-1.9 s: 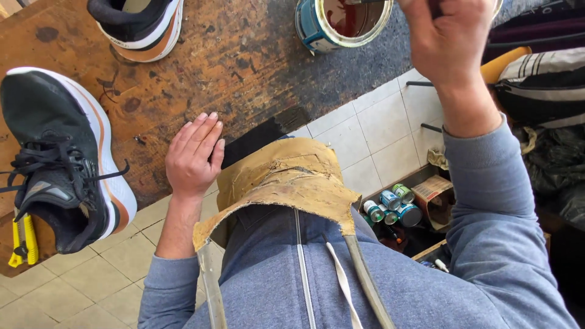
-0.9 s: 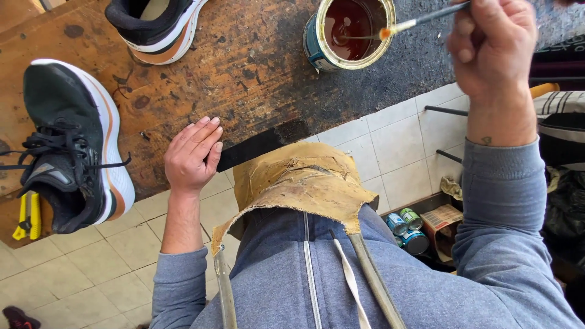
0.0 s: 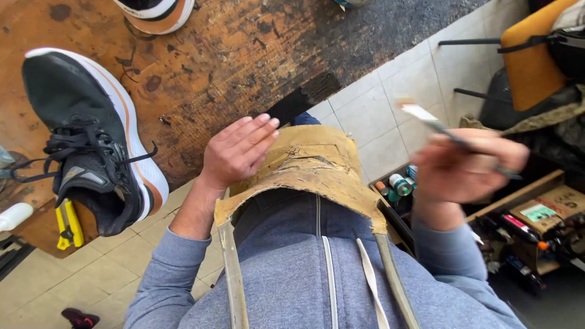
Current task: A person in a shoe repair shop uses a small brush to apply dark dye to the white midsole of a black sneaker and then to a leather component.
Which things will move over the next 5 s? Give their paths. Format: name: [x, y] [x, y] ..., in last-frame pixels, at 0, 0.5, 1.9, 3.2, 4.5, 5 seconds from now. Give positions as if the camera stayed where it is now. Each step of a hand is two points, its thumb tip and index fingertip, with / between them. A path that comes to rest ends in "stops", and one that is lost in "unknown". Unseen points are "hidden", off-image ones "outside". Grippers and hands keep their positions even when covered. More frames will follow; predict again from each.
small dark-handled brush: [454, 138] [328, 125] [315, 119] [314, 121] [321, 119] [431, 92]
left hand: [270, 146]/[280, 132] [272, 138]/[286, 121] [265, 138]/[284, 120] stops
right hand: [439, 141]/[423, 139] [334, 132]/[331, 126] [320, 124]/[317, 119] [320, 125]/[316, 121] [327, 124]/[322, 120] [453, 100]/[442, 94]

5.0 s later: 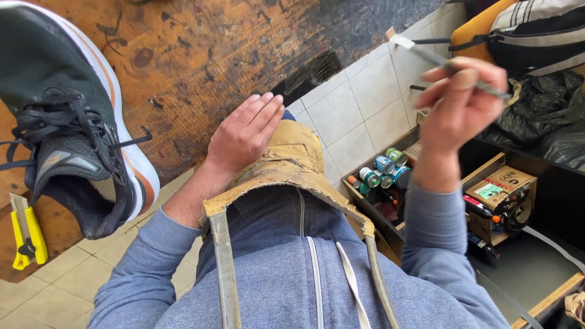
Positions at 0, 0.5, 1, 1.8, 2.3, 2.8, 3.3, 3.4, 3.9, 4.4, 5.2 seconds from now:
small dark-handled brush: [445, 63] outside outside [473, 116] [335, 108] [340, 109] [347, 101] [332, 108] [337, 106] [346, 99] [355, 92]

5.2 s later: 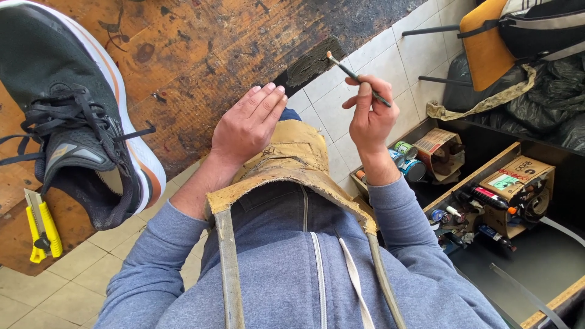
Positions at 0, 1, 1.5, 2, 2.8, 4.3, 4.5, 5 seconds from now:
small dark-handled brush: [357, 80] [465, 23] outside outside hidden [328, 87] [316, 92] [320, 87]
left hand: [276, 110]/[286, 96] [279, 108]/[288, 97] [288, 113]/[289, 93] [290, 112]/[290, 92] [286, 115]/[288, 96] [279, 115]/[283, 104] stops
right hand: [362, 87]/[355, 82] [496, 31]/[477, 26] unknown

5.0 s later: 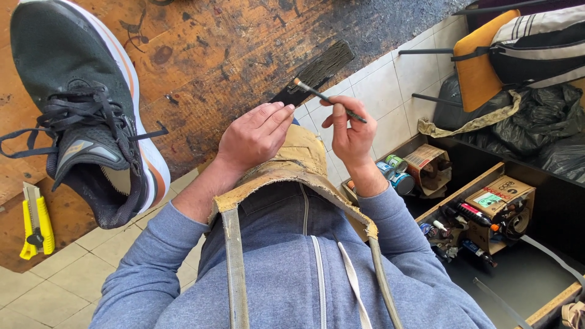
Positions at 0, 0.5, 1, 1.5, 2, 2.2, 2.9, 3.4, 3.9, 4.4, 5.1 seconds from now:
small dark-handled brush: [329, 101] [332, 102] [320, 111] [336, 93] [323, 107] [335, 100] [338, 105] [391, 93] outside outside [416, 38]
left hand: [287, 124]/[292, 115] [287, 125]/[292, 115] [287, 128]/[291, 116] [286, 128]/[291, 117] [286, 127]/[291, 116] [286, 127]/[291, 116] [286, 127]/[291, 116] [286, 127]/[293, 114] [266, 114]/[263, 96] [263, 108]/[249, 87] [265, 112]/[248, 89]
right hand: [337, 105]/[330, 101] [338, 107]/[330, 103] [331, 112]/[324, 109] [343, 100]/[334, 94] [331, 111]/[323, 107] [341, 105]/[333, 101] [346, 107]/[339, 104] [408, 96]/[396, 92] outside outside outside

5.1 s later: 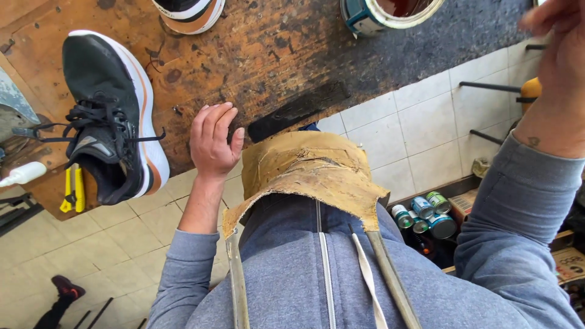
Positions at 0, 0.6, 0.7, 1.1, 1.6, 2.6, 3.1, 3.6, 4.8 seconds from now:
small dark-handled brush: [388, 85] [351, 163] [328, 153] [316, 144] [322, 141] [315, 145] [330, 143] [340, 139] [322, 144]
left hand: [243, 132]/[235, 109] [253, 160]/[267, 147] [253, 160]/[267, 145] [253, 153]/[267, 140] [254, 152]/[269, 139] stops
right hand: [576, 3]/[555, 10] [365, 172]/[359, 162] [334, 163]/[333, 154] [321, 150]/[318, 144] [325, 149]/[321, 143] [319, 154]/[316, 145] [330, 153]/[329, 143] [340, 148]/[337, 139] [323, 152]/[318, 144]

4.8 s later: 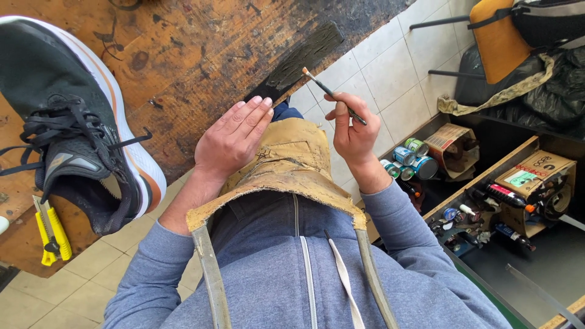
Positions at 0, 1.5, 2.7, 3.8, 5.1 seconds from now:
small dark-handled brush: [334, 96] outside hidden [298, 98] [297, 99]
left hand: [262, 127]/[273, 109] [241, 107]/[232, 88] [246, 111]/[242, 91] [252, 130]/[258, 112] [253, 128]/[255, 114]
right hand: [337, 104]/[329, 98] outside outside [307, 104]/[299, 99] [304, 104]/[297, 100]

